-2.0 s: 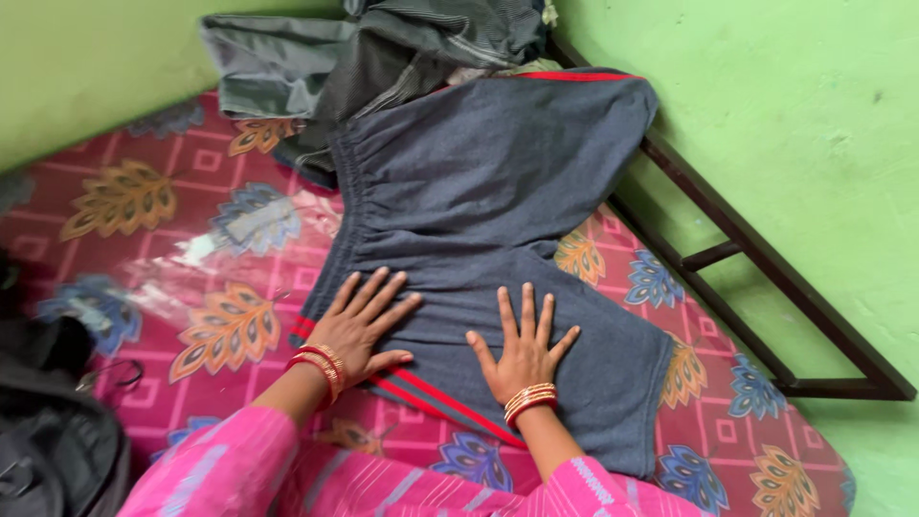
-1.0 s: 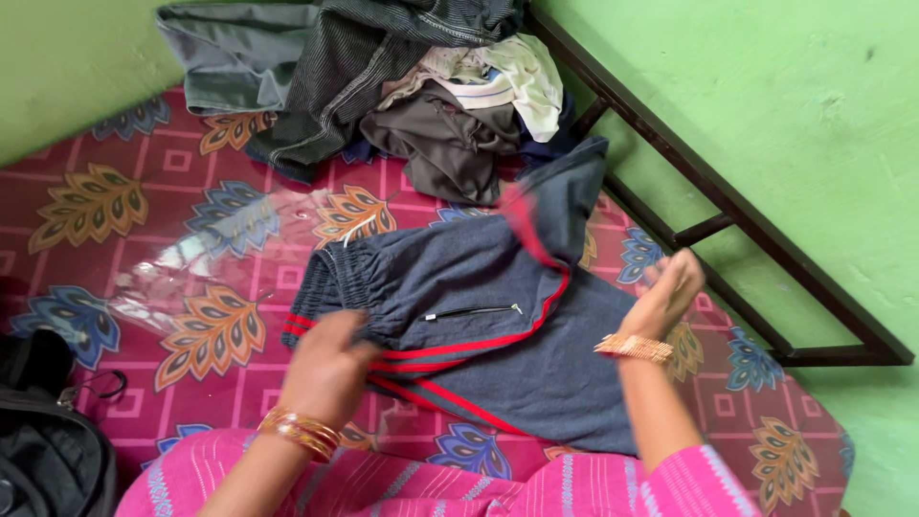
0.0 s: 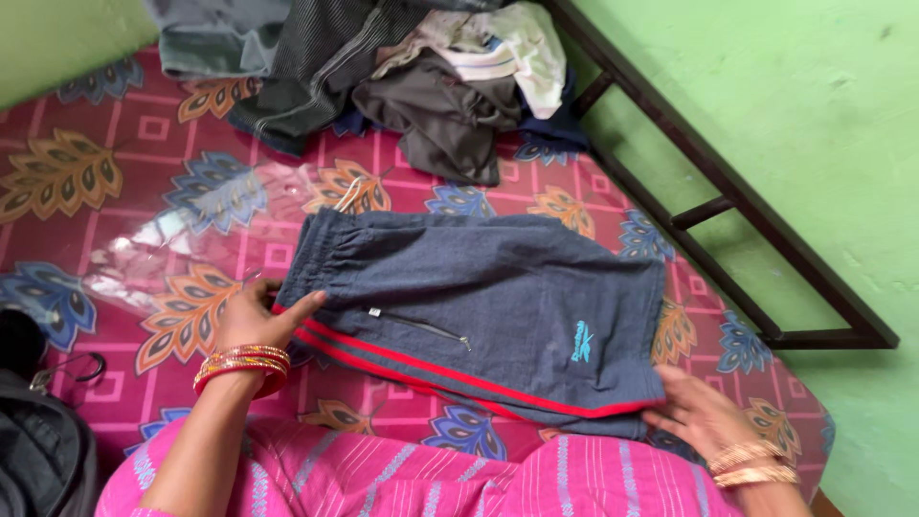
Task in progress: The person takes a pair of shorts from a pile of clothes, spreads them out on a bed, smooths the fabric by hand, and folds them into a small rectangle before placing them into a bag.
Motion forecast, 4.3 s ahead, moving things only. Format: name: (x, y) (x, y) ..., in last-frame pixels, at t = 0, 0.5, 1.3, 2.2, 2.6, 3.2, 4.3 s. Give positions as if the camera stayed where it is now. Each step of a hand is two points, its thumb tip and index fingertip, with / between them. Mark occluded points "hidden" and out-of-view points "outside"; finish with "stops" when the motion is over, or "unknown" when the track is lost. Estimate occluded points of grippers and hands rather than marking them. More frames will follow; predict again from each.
navy shorts with red stripes: (481, 309) (474, 310) (493, 275) (482, 290) stops
left hand: (320, 297)/(285, 287) (321, 308)/(289, 303) (325, 295)/(300, 320) (425, 325)/(424, 307) (459, 335)/(453, 328) (409, 316)/(405, 320) (416, 328)/(413, 330)
right hand: (674, 383)/(654, 370) (617, 416)/(645, 393) (686, 332)/(680, 328) (517, 314)/(550, 263) stops

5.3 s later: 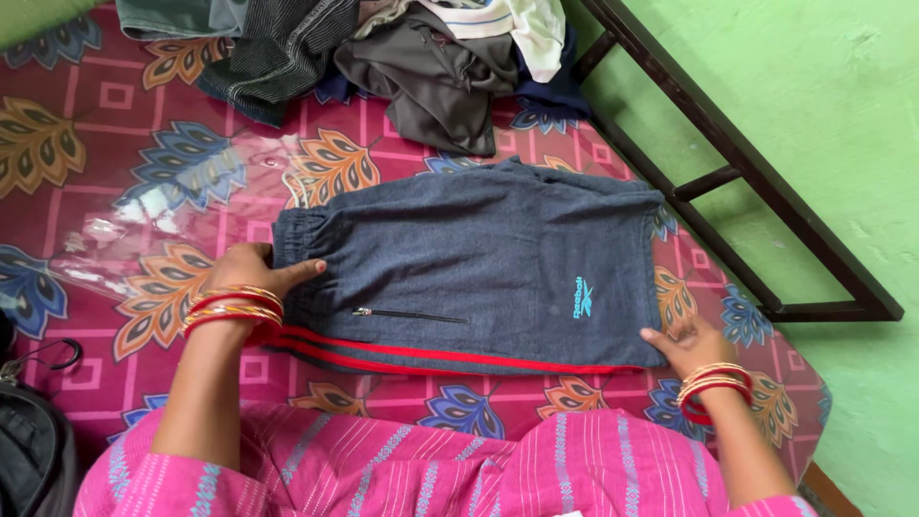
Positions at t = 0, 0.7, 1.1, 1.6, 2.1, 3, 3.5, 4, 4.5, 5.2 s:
navy shorts with red stripes: (471, 266) (479, 244) (467, 258) (465, 262) (454, 273) (454, 273) (454, 273) (454, 273) (454, 273) (448, 262)
left hand: (321, 269)/(274, 273) (287, 231)/(285, 211) (311, 276)/(271, 248) (311, 258)/(253, 230) (412, 292)/(388, 213) (404, 283)/(377, 207) (400, 280)/(371, 203) stops
right hand: (642, 332)/(680, 318) (740, 261)/(764, 261) (637, 340)/(654, 322) (647, 338)/(653, 322) (390, 311)/(392, 247) (446, 234)/(448, 180) (385, 323)/(388, 255) (581, 264)/(618, 226) (526, 342)/(540, 279) (633, 344)/(637, 303)

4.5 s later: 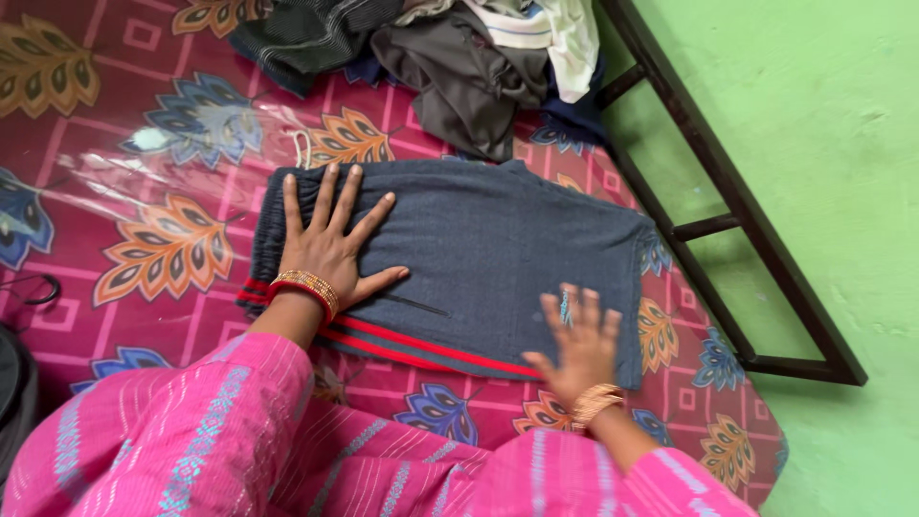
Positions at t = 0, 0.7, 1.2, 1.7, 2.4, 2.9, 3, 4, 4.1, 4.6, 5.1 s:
navy shorts with red stripes: (448, 270) (457, 261) (453, 260) (449, 259) (452, 260) (452, 258) (453, 259) (458, 263) (460, 264) (459, 259) (470, 262)
right hand: (524, 354)/(549, 294) (627, 373)/(637, 334) (642, 336)/(671, 308) (595, 310)/(606, 290) (613, 364)/(614, 345) (631, 373)/(637, 355) (633, 381)/(631, 363) (645, 248)/(656, 244) (650, 246)/(664, 241) (652, 220)/(677, 217) (538, 295)/(595, 244)

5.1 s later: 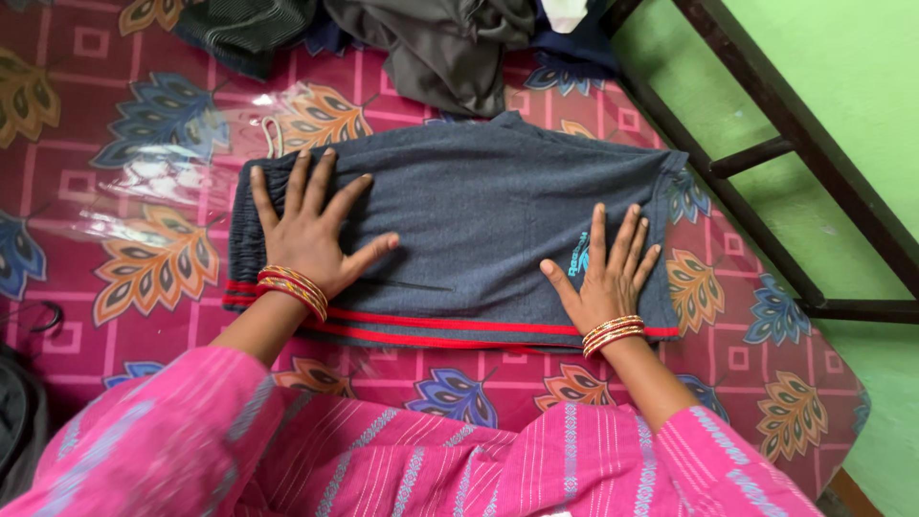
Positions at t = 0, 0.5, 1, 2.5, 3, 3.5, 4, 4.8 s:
navy shorts with red stripes: (457, 237) (454, 236) (455, 233) (455, 233) (464, 240) (525, 242) (481, 281) (487, 280)
left hand: (399, 239)/(368, 171) (441, 152)/(436, 142) (492, 288)/(499, 207) (407, 261)/(403, 177) (283, 319)/(309, 288) (169, 183)/(162, 98) (281, 180)/(287, 172) (307, 208)/(303, 177)
right hand: (539, 263)/(595, 200) (547, 261)/(621, 203) (546, 259)/(616, 202) (637, 260)/(692, 225) (646, 346)/(638, 305) (881, 207)/(898, 179) (694, 234)/(699, 230) (718, 217)/(726, 190)

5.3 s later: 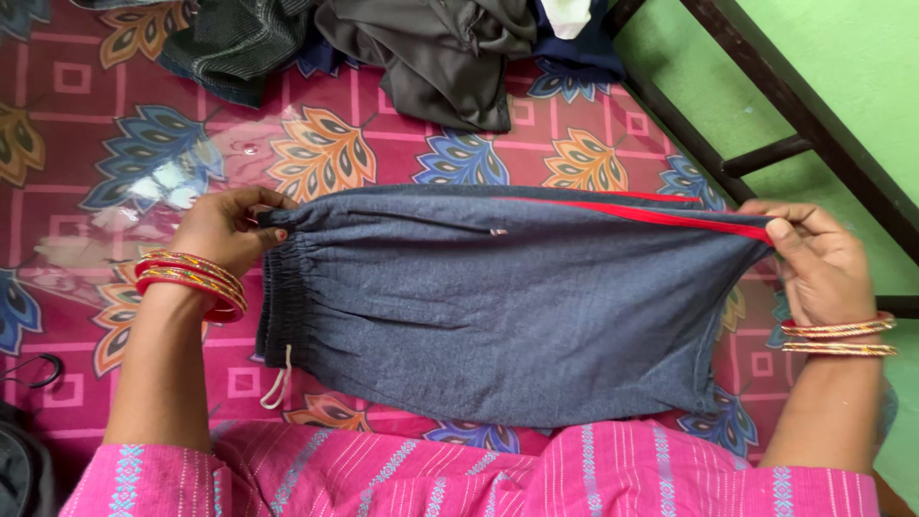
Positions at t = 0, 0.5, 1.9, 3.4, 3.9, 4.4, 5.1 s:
navy shorts with red stripes: (495, 304) (484, 299) (485, 292) (471, 260) stops
left hand: (285, 239)/(290, 208) (276, 229)/(271, 208) (284, 218)/(274, 200) (360, 211)/(335, 148) (359, 200)/(331, 139) (357, 202)/(330, 142) (354, 201)/(324, 140)
right hand: (770, 226)/(771, 216) (694, 225)/(706, 207) (684, 270)/(680, 256) (394, 251)/(417, 184) (435, 282)/(468, 223) (581, 284)/(632, 232) (590, 164)/(635, 113)

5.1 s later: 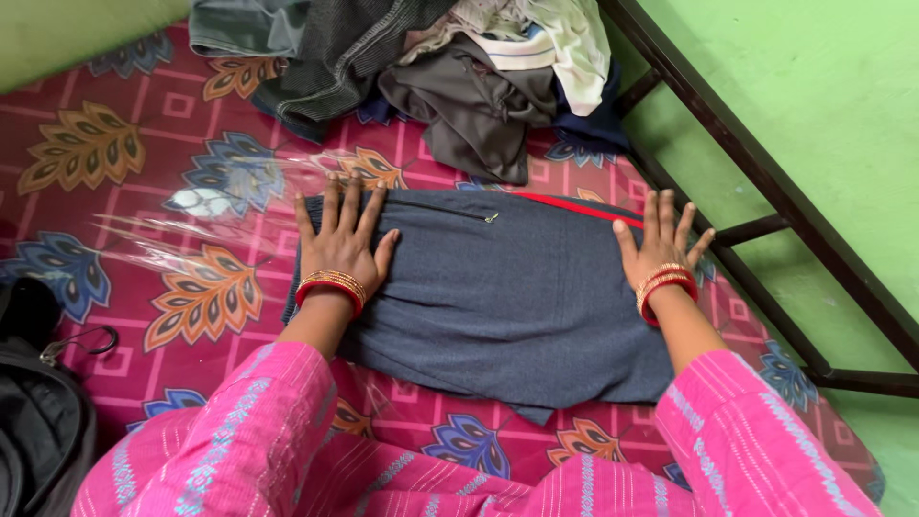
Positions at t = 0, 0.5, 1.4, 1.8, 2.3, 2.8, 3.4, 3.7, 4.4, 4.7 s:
left hand: (394, 230)/(376, 177) (395, 225)/(380, 173) (551, 287)/(539, 224) (432, 253)/(404, 182) (431, 249)/(405, 178) (484, 217)/(481, 197) (475, 205)/(460, 200) (448, 206)/(429, 203) (443, 209)/(430, 207) (450, 214)/(431, 208)
right hand: (604, 217)/(645, 177) (546, 264)/(575, 214) (536, 249)/(551, 204) (539, 246)/(555, 202) (477, 252)/(497, 208) (528, 259)/(541, 213) (528, 262)/(538, 217) (530, 260)/(540, 215) (474, 257)/(483, 209) (467, 257)/(476, 209)

